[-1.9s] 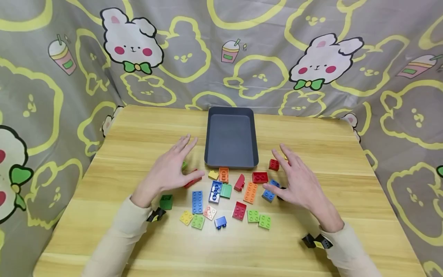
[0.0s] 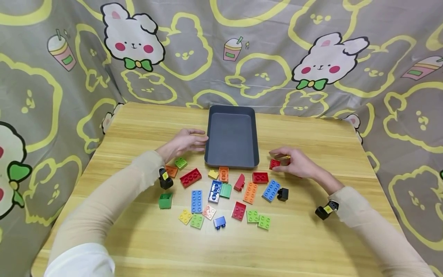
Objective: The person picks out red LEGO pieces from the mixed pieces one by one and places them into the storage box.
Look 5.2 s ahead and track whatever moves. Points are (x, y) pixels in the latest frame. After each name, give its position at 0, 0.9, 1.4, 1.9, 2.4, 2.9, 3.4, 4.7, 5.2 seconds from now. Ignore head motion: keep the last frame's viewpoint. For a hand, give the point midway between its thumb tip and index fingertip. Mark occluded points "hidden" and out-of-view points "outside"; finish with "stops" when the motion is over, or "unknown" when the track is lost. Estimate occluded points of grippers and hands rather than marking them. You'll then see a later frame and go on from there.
small square red LEGO brick: (275, 164) (274, 164) (273, 164) (271, 160) (266, 147) (258, 138) (249, 133) (226, 121) (219, 123)
right hand: (273, 162) (273, 165) (272, 166) (271, 160) (267, 146) (258, 137) (248, 131) (224, 119) (217, 121)

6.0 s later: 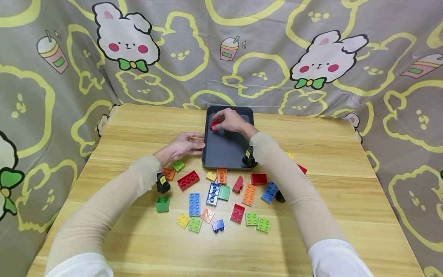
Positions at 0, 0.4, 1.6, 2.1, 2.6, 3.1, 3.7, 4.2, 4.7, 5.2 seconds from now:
right hand: (211, 124) (214, 120) (233, 132) (251, 137) (267, 142) (289, 150) (298, 162) (297, 167) stops

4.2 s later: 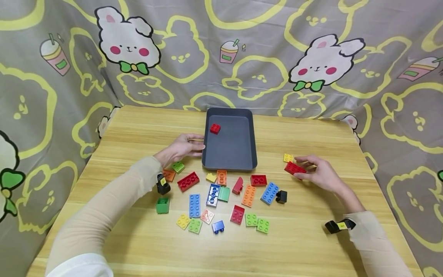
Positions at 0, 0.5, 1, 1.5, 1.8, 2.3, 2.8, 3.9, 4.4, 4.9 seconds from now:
long red LEGO brick: (295, 170) (295, 170) (295, 170) (293, 162) (290, 158) (282, 151) (273, 142) (248, 130) (242, 127) (237, 125)
right hand: (296, 168) (297, 171) (298, 171) (295, 164) (292, 160) (284, 151) (275, 143) (249, 129) (242, 126) (238, 124)

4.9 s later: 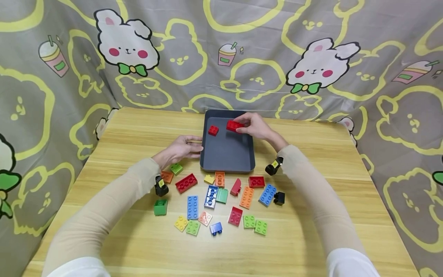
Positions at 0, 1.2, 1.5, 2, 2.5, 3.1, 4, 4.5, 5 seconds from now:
long red LEGO brick: (235, 126) (227, 131) stops
right hand: (236, 125) (226, 130) (226, 130) (226, 128) (228, 127) (235, 135) (257, 160) (262, 174) (258, 182)

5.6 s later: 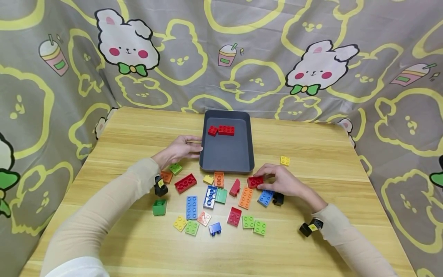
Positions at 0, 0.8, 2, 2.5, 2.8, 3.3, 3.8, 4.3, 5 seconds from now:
medium red LEGO brick: (255, 182) (257, 183) (246, 159) (234, 144) (226, 139) (217, 138) (213, 141) stops
right hand: (256, 184) (258, 185) (247, 161) (235, 146) (227, 140) (216, 139) (212, 139) stops

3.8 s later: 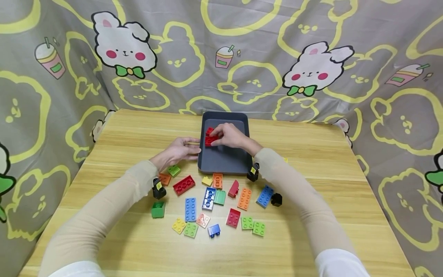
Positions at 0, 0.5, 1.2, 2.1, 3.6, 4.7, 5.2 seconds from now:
right hand: (210, 140) (209, 140) (207, 141) (220, 149) (232, 194) stops

